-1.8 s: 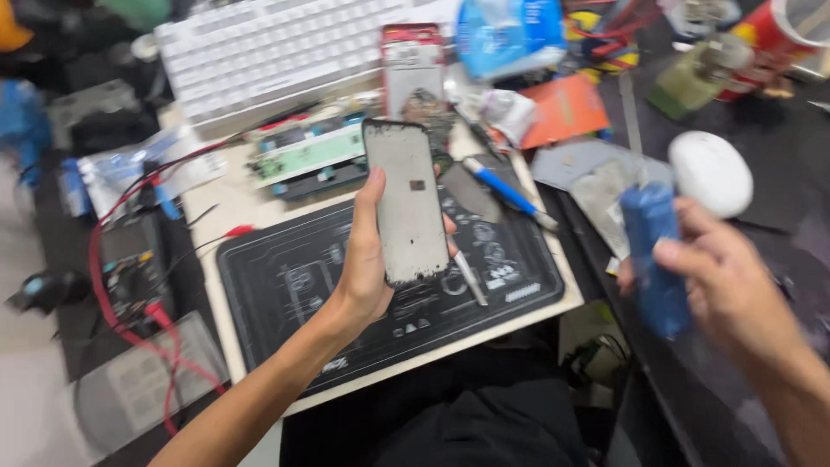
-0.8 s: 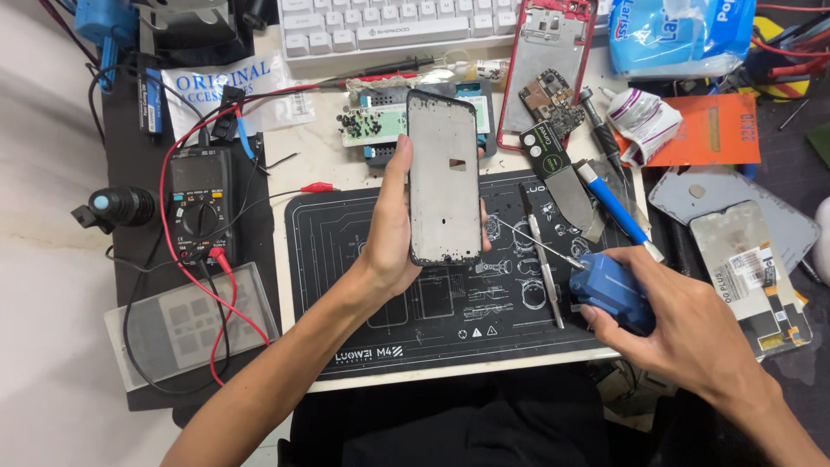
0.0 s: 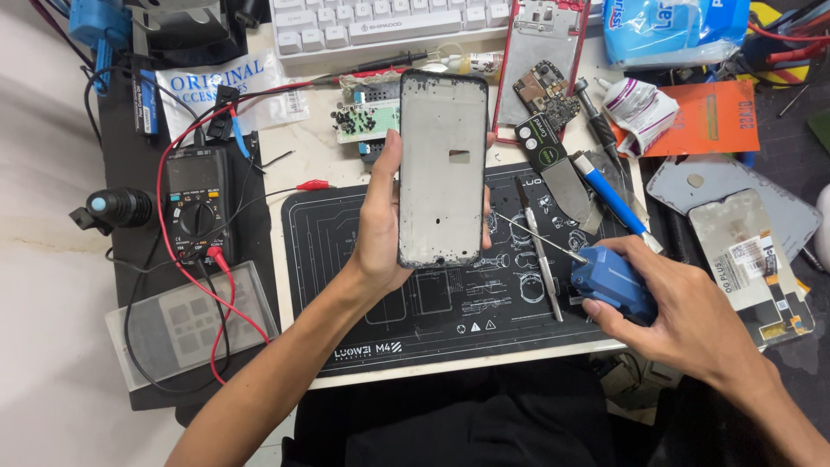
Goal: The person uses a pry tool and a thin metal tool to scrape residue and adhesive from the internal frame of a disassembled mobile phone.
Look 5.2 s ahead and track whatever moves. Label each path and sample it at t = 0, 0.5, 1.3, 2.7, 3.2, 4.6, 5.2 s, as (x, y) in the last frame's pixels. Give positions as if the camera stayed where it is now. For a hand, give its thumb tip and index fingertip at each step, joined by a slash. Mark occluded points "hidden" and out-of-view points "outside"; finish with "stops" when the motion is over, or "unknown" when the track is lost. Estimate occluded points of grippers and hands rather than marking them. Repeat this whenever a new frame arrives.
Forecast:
grey phone frame with black rim: (442, 169) (459, 191) (471, 207) (472, 210) (467, 205) (458, 178) (461, 180)
blue rotary glue remover with metal rod: (617, 284) (593, 269) (565, 260) (566, 257) (613, 257) (602, 287) (602, 287)
left hand: (388, 137)/(489, 147) (472, 209)/(497, 204) (479, 232)/(499, 227) (476, 232)/(495, 222) (473, 228)/(502, 225) (456, 178)/(473, 187) (460, 173)/(477, 188)
right hand: (583, 305)/(606, 250) (554, 267)/(554, 231) (528, 258)/(528, 219) (529, 257)/(532, 215) (577, 239)/(572, 214) (576, 315)/(592, 251) (575, 315)/(590, 254)

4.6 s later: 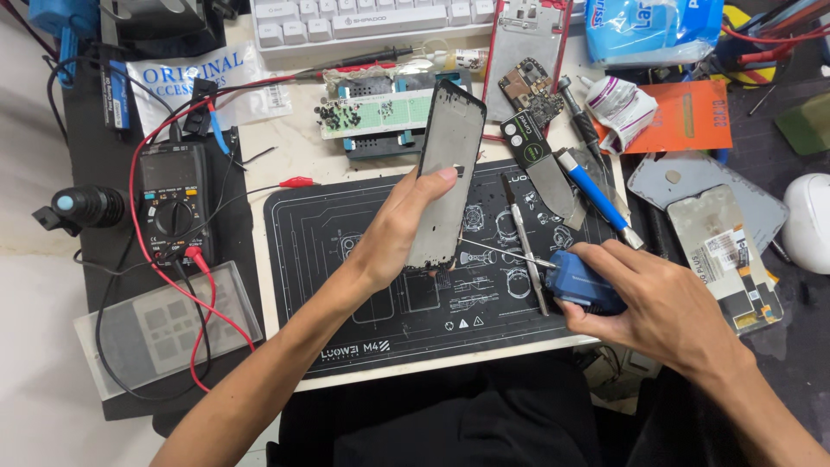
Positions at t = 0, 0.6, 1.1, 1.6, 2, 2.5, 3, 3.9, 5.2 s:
grey phone frame with black rim: (444, 175) (447, 178) (439, 169) (427, 168) (417, 169) (405, 169) (403, 167) (390, 168) (402, 169)
blue rotary glue remover with metal rod: (586, 283) (587, 282) (586, 285) (584, 286) (587, 286) (578, 297) (573, 298) (583, 288) (610, 243)
left hand: (442, 175)/(459, 184) (445, 171)/(462, 186) (433, 165)/(459, 189) (423, 160)/(466, 147) (413, 161)/(458, 144) (399, 172)/(448, 140) (394, 180)/(432, 156) (385, 177)/(423, 165) (415, 178)/(431, 169)
right hand: (561, 310)/(577, 247) (561, 311)/(575, 250) (557, 314)/(573, 248) (558, 314)/(572, 250) (558, 314)/(573, 252) (559, 327)/(565, 265) (553, 327)/(557, 266) (562, 318)/(571, 255) (577, 255)/(620, 194)

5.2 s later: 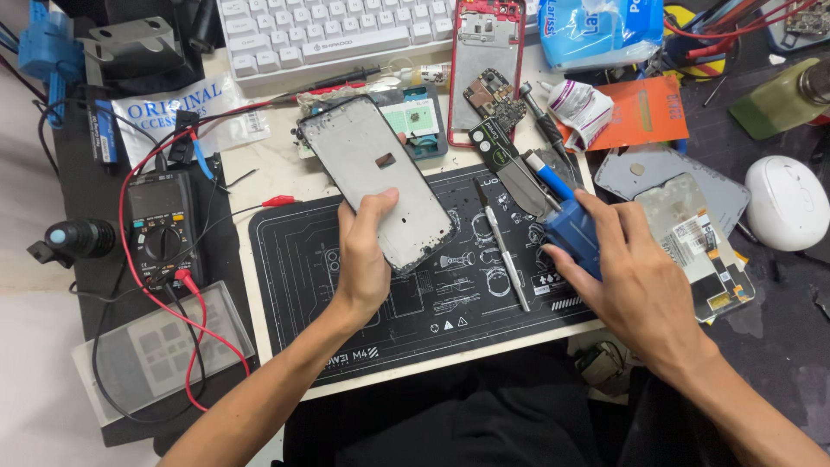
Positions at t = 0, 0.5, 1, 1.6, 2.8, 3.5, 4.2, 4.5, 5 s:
grey phone frame with black rim: (376, 183) (386, 189) (414, 200) (417, 193) (419, 196) (418, 196) (414, 200) (419, 203) (437, 210)
blue rotary glue remover with metal rod: (582, 240) (578, 235) (571, 252) (570, 271) (570, 272) (570, 271) (578, 242) (575, 239) (591, 254)
left hand: (388, 191)/(405, 181) (389, 191)/(414, 169) (409, 200)/(437, 206) (385, 178)/(436, 196) (388, 180)/(438, 202) (393, 180)/(442, 200) (376, 180)/(424, 184) (385, 182)/(425, 187) (406, 208)/(447, 230)
right hand: (552, 254)/(587, 193) (551, 251)/(585, 190) (546, 276)/(558, 212) (551, 297)/(552, 240) (553, 299)/(552, 240) (552, 299)/(555, 240) (551, 262)/(579, 208) (546, 256)/(577, 196) (502, 279)/(484, 288)

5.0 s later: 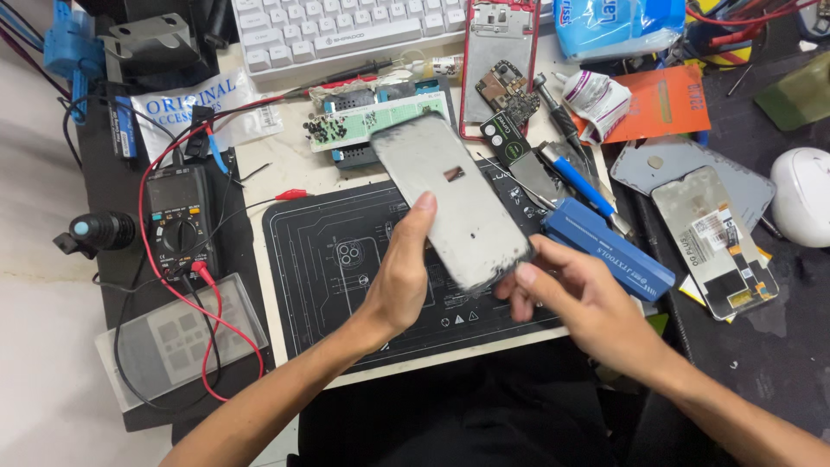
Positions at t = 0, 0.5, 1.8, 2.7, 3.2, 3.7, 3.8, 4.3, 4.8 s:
grey phone frame with black rim: (451, 204) (430, 250) (412, 261) stops
thin silver craft knife: (511, 241) (511, 241) (553, 273) (524, 319) (525, 319) (523, 316) (517, 314) (520, 318) (511, 320)
left hand: (420, 202)/(460, 225) (413, 311)/(399, 276) (416, 283)/(438, 267) stops
right hand: (516, 274)/(496, 283) (505, 272)/(488, 274) (532, 256)/(538, 238) (492, 309)/(503, 294) (494, 307)/(503, 293) (493, 309)/(498, 292) (490, 310)/(489, 285) (492, 311)/(496, 294) (489, 315)/(491, 294)

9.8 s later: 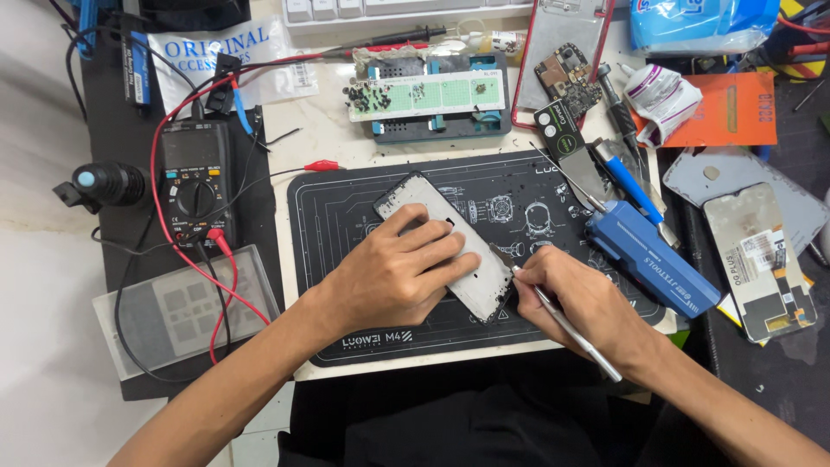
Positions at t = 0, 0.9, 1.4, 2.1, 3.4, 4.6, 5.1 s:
thin silver craft knife: (556, 313) (549, 309) (546, 304) (549, 296) (542, 302) (541, 303) (537, 298)
right hand: (517, 293)/(527, 277) (510, 289)/(515, 265) (508, 284)/(514, 264) (510, 276)/(516, 261) (508, 288)/(517, 274) (507, 288)/(513, 271) (502, 282)/(513, 267)

